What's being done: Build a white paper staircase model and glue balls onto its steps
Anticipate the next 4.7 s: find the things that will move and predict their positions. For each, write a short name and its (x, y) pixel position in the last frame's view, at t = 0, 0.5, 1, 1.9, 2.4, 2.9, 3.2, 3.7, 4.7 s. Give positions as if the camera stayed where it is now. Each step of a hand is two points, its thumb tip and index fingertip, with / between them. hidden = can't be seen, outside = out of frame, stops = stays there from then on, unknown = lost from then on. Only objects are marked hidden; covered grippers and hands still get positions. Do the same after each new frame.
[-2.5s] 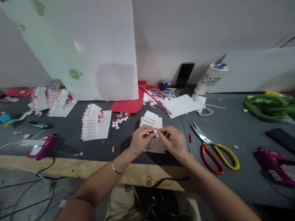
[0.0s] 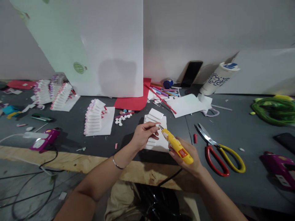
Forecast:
yellow hot glue gun: (177, 146) (177, 146) (177, 146) (181, 134) (181, 132) (179, 132) (180, 131) (180, 148) (180, 148)
left hand: (161, 129)/(160, 125) (160, 127)/(160, 125) (160, 128)/(160, 125) (159, 128)/(155, 126) (161, 131)/(158, 128) (163, 133)/(160, 131) (162, 132)/(159, 129) (158, 128)/(155, 125) (160, 130)/(158, 127)
right hand: (169, 150)/(170, 150) (169, 150)/(171, 152) (168, 150)/(172, 152) (175, 138)/(182, 141) (175, 136)/(182, 136) (174, 137)/(182, 136) (175, 136)/(181, 137) (173, 153)/(172, 149) (171, 153)/(173, 152)

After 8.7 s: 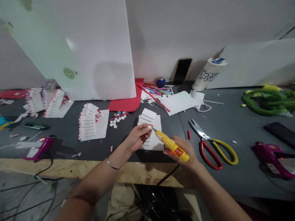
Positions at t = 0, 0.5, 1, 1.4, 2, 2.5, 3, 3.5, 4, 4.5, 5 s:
yellow hot glue gun: (172, 146) (174, 144) (170, 134) stops
small white ball: (150, 127) (146, 123) (140, 120) (135, 139) (138, 143) (139, 143) (138, 142) hidden hidden hidden hidden
left hand: (152, 130)/(151, 128) (148, 126)/(147, 125) (142, 125)/(140, 121) (136, 142)/(138, 140) (138, 145)/(142, 144) (138, 144)/(141, 142) (137, 143)/(140, 140) (137, 145)/(140, 143) (136, 144)/(139, 144) (137, 145)/(139, 140) (138, 144)/(139, 143)
right hand: (163, 151)/(168, 151) (165, 147)/(169, 149) (164, 139)/(171, 139) (167, 139)/(172, 134) (156, 152)/(153, 145) (149, 150)/(144, 145) stops

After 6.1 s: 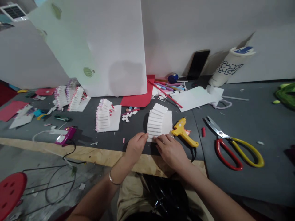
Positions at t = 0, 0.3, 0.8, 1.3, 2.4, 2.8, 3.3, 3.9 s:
yellow hot glue gun: (181, 130) (181, 130) (181, 130) (181, 130) (181, 130) (181, 130) (180, 129) (203, 122)
small white ball: hidden hidden hidden hidden (127, 121) (133, 122) (153, 122) (158, 119)
left hand: (147, 138)/(149, 134) (146, 140)/(150, 136) (146, 140)/(149, 135) (145, 139)/(148, 132) (127, 123)/(127, 122) (133, 124)/(134, 121) (152, 121)/(152, 121) (159, 121)/(158, 118)
right hand: (157, 144)/(154, 140) (157, 145)/(154, 140) (157, 144)/(154, 140) (157, 144)/(154, 140) (158, 143)/(154, 140) (160, 141)/(156, 139) (178, 137)/(184, 129) (196, 125)/(190, 123)

